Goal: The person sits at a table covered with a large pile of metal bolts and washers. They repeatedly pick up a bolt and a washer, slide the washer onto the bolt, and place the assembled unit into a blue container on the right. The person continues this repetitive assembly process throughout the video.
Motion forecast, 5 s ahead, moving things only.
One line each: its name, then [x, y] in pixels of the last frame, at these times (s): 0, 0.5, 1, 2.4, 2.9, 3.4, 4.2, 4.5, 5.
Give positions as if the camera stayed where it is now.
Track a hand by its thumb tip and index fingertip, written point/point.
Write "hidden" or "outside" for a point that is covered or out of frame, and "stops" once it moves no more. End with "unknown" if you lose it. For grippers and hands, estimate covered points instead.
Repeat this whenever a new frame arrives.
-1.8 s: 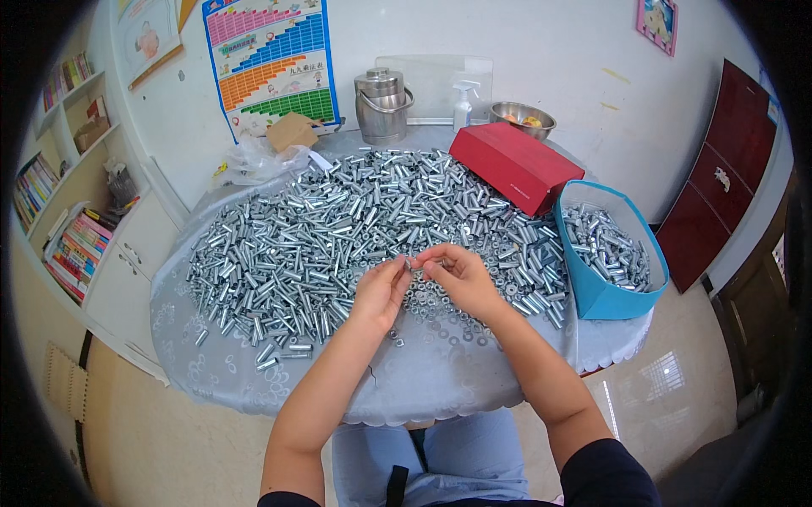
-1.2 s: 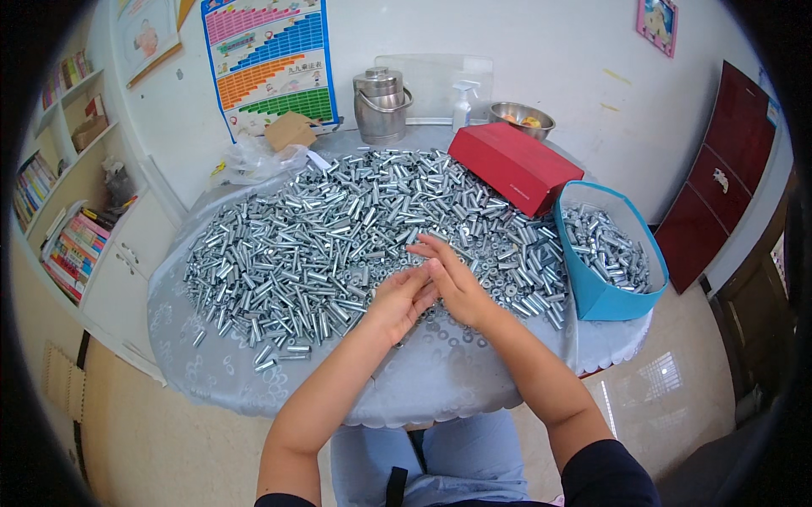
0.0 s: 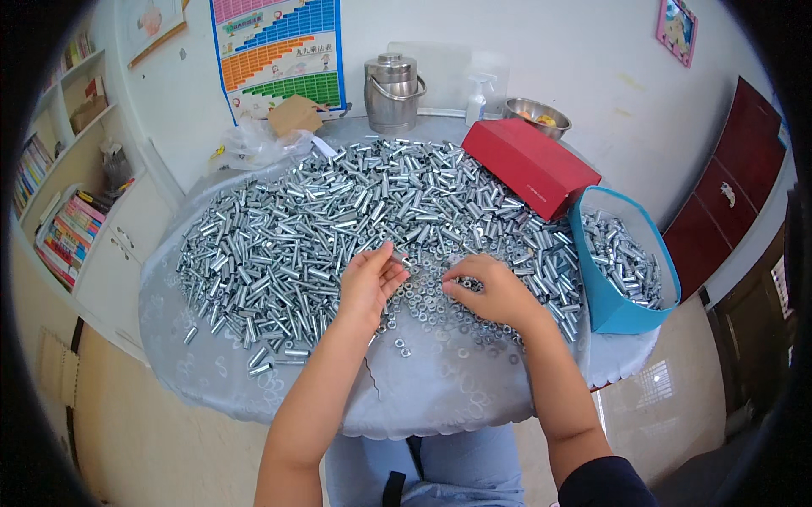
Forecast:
silver bolt with sleeve: [398, 259] [396, 256] [408, 263] [403, 260] [404, 260] [405, 260] [406, 261] [407, 261] [414, 264]
left hand: [388, 244]/[386, 256] [386, 241]/[379, 252] [399, 246]/[391, 256] [394, 247]/[395, 258] [393, 248]/[397, 259] [393, 248]/[397, 261] [393, 248]/[400, 261] [394, 249]/[400, 261] [402, 254]/[406, 266]
right hand: [451, 289]/[452, 281] [449, 315]/[444, 304] [433, 313]/[439, 299] [435, 301]/[436, 288] [437, 302]/[439, 296] [448, 301]/[446, 289] [440, 300]/[445, 290] [438, 302]/[439, 290] [442, 280]/[445, 260]

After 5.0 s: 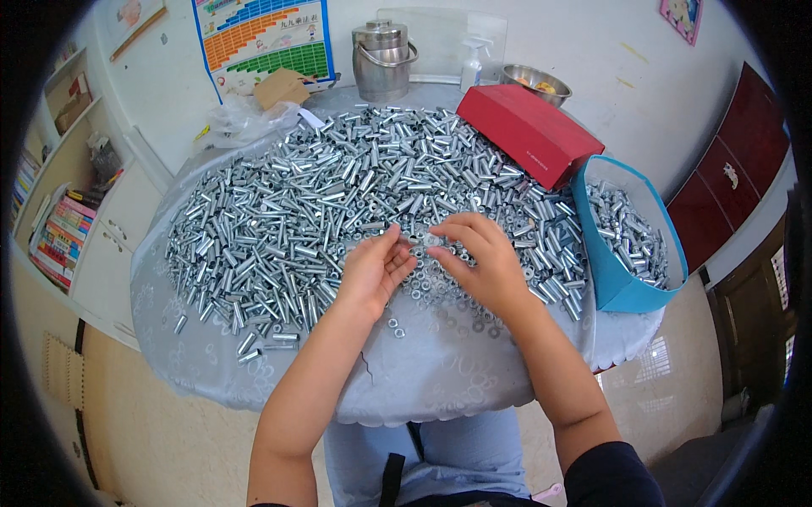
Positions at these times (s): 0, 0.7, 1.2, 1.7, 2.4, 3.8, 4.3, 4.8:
flat silver washer: [429, 240] [421, 247] [408, 238] [398, 231] [411, 238] [422, 250] stops
left hand: [393, 226]/[397, 240] [401, 231]/[409, 241] [393, 228]/[400, 237] [382, 223]/[389, 232] [393, 227]/[399, 238] [407, 236]/[414, 244] stops
right hand: [436, 254]/[439, 232] [431, 261]/[432, 239] [432, 273]/[433, 250] [434, 314]/[427, 303] [432, 267]/[432, 257] [437, 255]/[440, 243] [434, 257]/[440, 244] [433, 260]/[438, 242]

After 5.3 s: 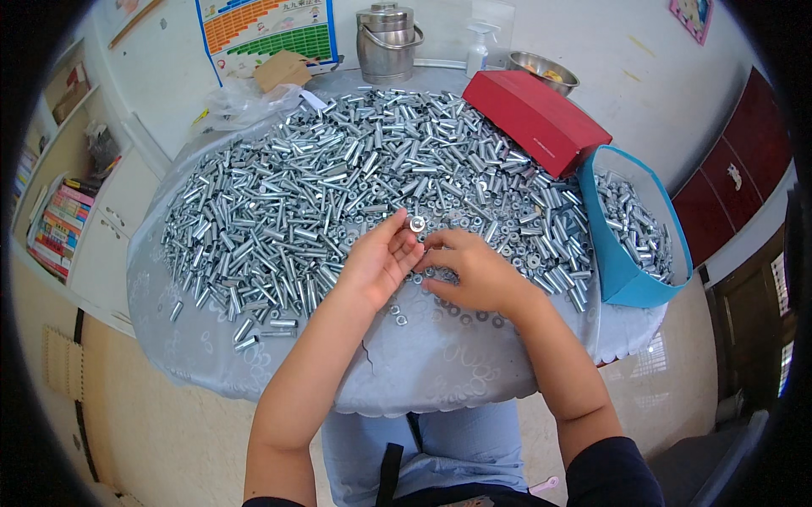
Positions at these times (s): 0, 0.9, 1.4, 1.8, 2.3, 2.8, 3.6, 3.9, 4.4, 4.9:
flat silver washer: [417, 224] [421, 227] [424, 230] [428, 237] [428, 239] [435, 235] stops
left hand: [399, 213]/[405, 221] [403, 215]/[409, 223] [408, 216]/[413, 227] [413, 218]/[419, 230] [414, 218]/[417, 230] [411, 212]/[409, 225] stops
right hand: [434, 284]/[428, 266] [427, 282]/[429, 263] [448, 245]/[455, 223] [445, 246]/[449, 224] [439, 247]/[451, 236] [442, 232]/[449, 255] [433, 241]/[449, 261] [435, 241]/[448, 256] [428, 250]/[441, 247] [422, 254]/[442, 260]

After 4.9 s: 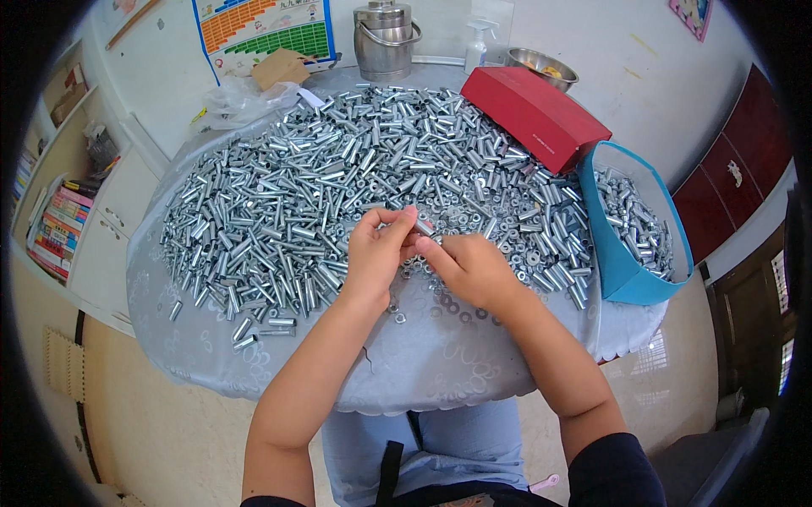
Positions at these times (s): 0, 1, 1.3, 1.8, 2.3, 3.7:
right hand: [420, 251]/[440, 257] [425, 250]/[441, 245] [426, 246]/[439, 242] [426, 243]/[436, 250] [423, 246]/[444, 258] [434, 222]/[440, 258]

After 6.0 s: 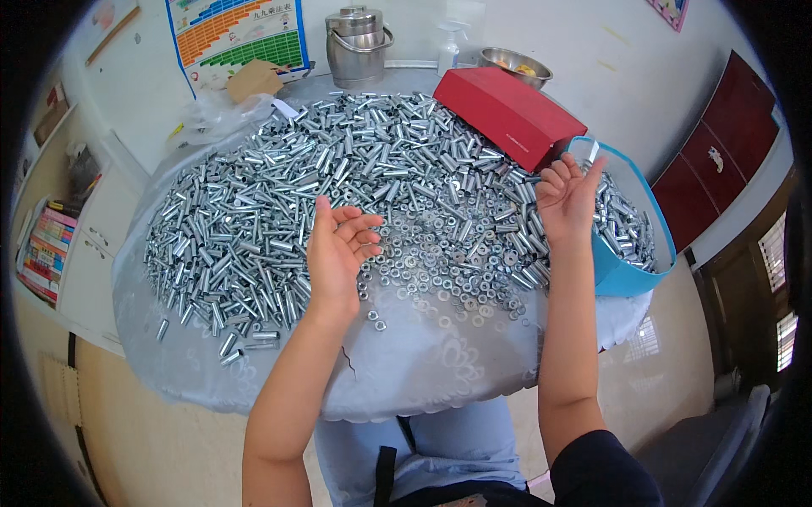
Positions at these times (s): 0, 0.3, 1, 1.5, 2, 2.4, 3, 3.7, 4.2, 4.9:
silver tube sleeve: hidden hidden hidden [355, 256] [373, 234] [393, 228] [385, 224] [390, 228] [418, 236] [426, 237]
silver threaded bolt: hidden hidden hidden hidden hidden [454, 239] [405, 260] [411, 251] [420, 242] [425, 243]
left hand: [318, 198]/[354, 215] [324, 200]/[348, 214] [365, 266]/[342, 261] [362, 264]/[352, 256] [381, 242]/[372, 229] [399, 237]/[391, 223] [374, 215]/[377, 207] [384, 220]/[381, 208] [419, 253]/[408, 228] [424, 261]/[420, 230]
right hand: [589, 154]/[556, 164] [487, 169]/[475, 195] [417, 263]/[421, 253] [458, 243]/[463, 238] [466, 272]/[468, 261] [447, 260]/[450, 253] [404, 248]/[395, 257] [414, 231]/[403, 241] [440, 206]/[410, 224] [436, 208]/[409, 227]

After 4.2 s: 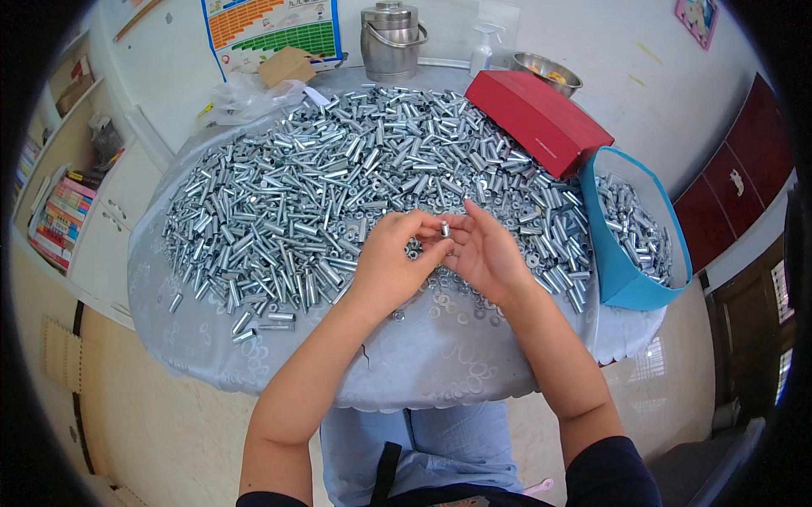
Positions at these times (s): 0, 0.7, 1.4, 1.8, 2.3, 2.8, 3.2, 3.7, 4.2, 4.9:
silver tube sleeve: [445, 231] [453, 232] [465, 241] [457, 246] [456, 245] [440, 228] [437, 227] [441, 229] [444, 231] [436, 225]
left hand: [446, 248]/[437, 222] [450, 257]/[448, 225] [448, 253]/[445, 218] [452, 261]/[450, 239] [453, 256]/[451, 240] [444, 236]/[438, 229] [444, 236]/[436, 228] [440, 246]/[436, 232] [450, 242]/[444, 238] [421, 208]/[415, 251]
right hand: [469, 203]/[438, 219] [465, 205]/[437, 222] [461, 210]/[443, 224] [450, 217]/[432, 230] [449, 216]/[431, 230] [464, 204]/[450, 212] [444, 231]/[449, 215] [449, 237]/[447, 226] [458, 228]/[455, 220] [461, 215]/[464, 206]

